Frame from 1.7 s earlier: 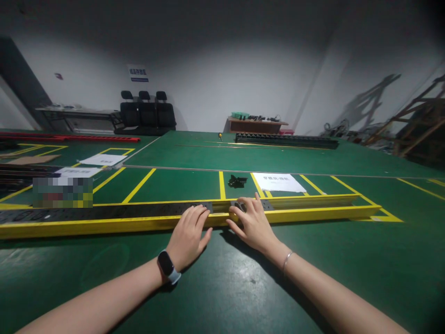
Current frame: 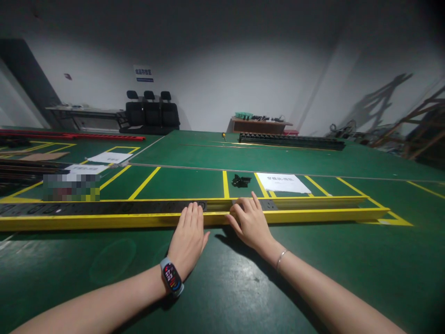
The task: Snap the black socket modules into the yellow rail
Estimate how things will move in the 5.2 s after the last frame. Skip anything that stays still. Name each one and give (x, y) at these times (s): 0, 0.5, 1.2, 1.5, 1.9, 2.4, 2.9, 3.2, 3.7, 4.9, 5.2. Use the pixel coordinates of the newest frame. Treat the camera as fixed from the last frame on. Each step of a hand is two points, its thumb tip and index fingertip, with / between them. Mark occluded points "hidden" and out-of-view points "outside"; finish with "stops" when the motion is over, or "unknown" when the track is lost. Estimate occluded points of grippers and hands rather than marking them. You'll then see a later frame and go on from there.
long yellow rail: (207, 214) (207, 214) (207, 214) (207, 214) (207, 214) (207, 214) (207, 214) (207, 214) (206, 214) (216, 216) (227, 218)
left hand: (209, 231)/(206, 206) (214, 232)/(215, 207) (203, 231)/(194, 207) (205, 227)/(201, 203) (208, 232)/(209, 207) (206, 227)/(207, 203) (196, 225)/(191, 201) (192, 224)/(178, 206) (190, 219)/(183, 203) (207, 222)/(208, 203) (211, 224)/(212, 205)
right hand: (227, 215)/(231, 213) (220, 221)/(220, 208) (218, 222)/(219, 209) (218, 222)/(218, 208) (216, 227)/(211, 217) (217, 231)/(210, 226) (209, 235)/(204, 216) (209, 234)/(206, 218) (209, 227)/(206, 214) (257, 216)/(253, 212) (278, 221)/(276, 214)

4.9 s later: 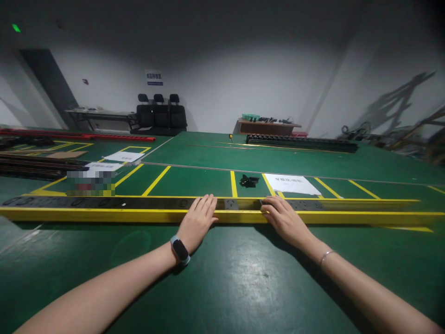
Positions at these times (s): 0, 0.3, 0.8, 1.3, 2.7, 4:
long yellow rail: (226, 212) (237, 215) (239, 213) (239, 213) (239, 210) (238, 209)
black socket module: (232, 204) (232, 204) (257, 206) (260, 205) hidden hidden
left hand: (217, 218)/(219, 200) (222, 219)/(222, 202) (222, 220)/(223, 202) (222, 220)/(224, 202) (225, 215)/(230, 201) (221, 215)/(225, 202)
right hand: (266, 214)/(262, 210) (287, 220)/(285, 213) (254, 226)/(248, 208) (252, 223)/(250, 212) (244, 224)/(241, 205) (245, 213)/(249, 205)

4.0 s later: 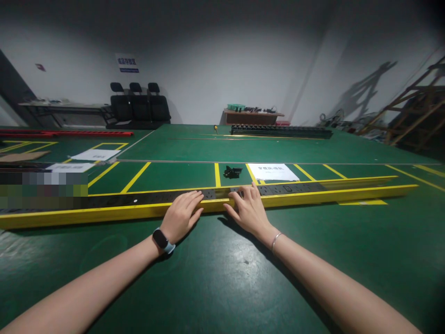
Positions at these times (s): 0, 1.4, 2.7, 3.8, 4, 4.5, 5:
long yellow rail: (219, 201) (219, 202) (220, 201) (239, 199) stops
black socket module with square outlet: hidden hidden (198, 194) (234, 192) (234, 192) (240, 192) (262, 190)
right hand: (226, 205)/(230, 196) (213, 213)/(211, 198) (226, 204)/(230, 198) (265, 188)/(266, 192) (251, 196)/(248, 191) (240, 204)/(235, 191) (249, 195)/(250, 196)

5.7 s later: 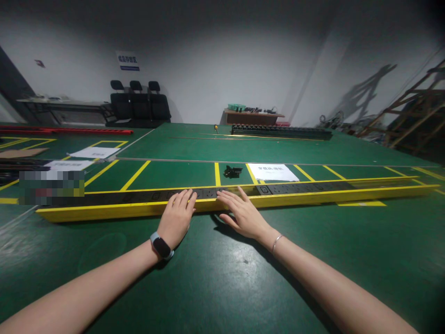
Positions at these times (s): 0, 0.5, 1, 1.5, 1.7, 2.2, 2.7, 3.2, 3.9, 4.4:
black socket module: (225, 192) (229, 191) (240, 191) (251, 189) (252, 190) (253, 190) (253, 190) (253, 190) (253, 190) hidden
black socket module: (209, 193) (209, 193) (209, 193) (209, 193) (209, 193) (209, 193) (215, 193) (217, 192) (239, 191) (243, 190)
right hand: (221, 217)/(215, 199) (225, 210)/(218, 197) (223, 206)/(222, 196) (246, 193)/(249, 197) (244, 194)/(245, 194) (212, 220)/(208, 197) (213, 218)/(208, 196) (207, 219)/(204, 199) (219, 204)/(225, 201) (227, 202)/(233, 199)

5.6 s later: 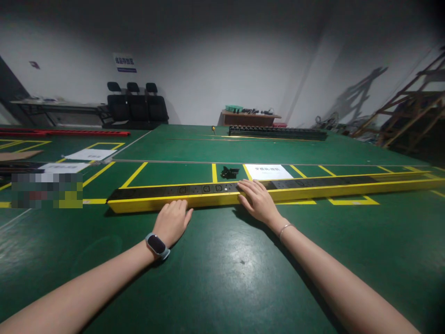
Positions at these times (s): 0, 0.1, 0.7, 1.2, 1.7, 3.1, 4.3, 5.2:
right hand: (241, 196)/(237, 186) (241, 197)/(236, 184) (240, 194)/(235, 184) (247, 192)/(241, 185) (245, 193)/(243, 189) (227, 202)/(222, 185) (230, 196)/(230, 190) (246, 188)/(245, 186)

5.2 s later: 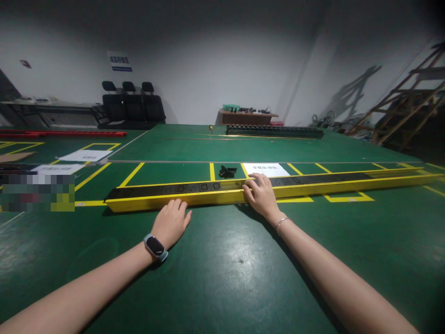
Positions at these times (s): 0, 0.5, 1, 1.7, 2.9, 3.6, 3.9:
long yellow rail: (276, 189) (276, 189) (276, 189) (276, 189) (276, 189) (278, 189) (304, 184)
black socket module with indicator light: (218, 186) (217, 186) (239, 184) (248, 184) (248, 184) (248, 184) hidden
black socket module with square outlet: (204, 186) (204, 186) (204, 186) (205, 188) (232, 185) (235, 185) hidden
right hand: (244, 187)/(243, 185) (213, 200)/(209, 184) (230, 189)/(230, 188) (201, 208)/(199, 190) (219, 194)/(222, 185) (223, 193)/(223, 194) (251, 183)/(253, 191)

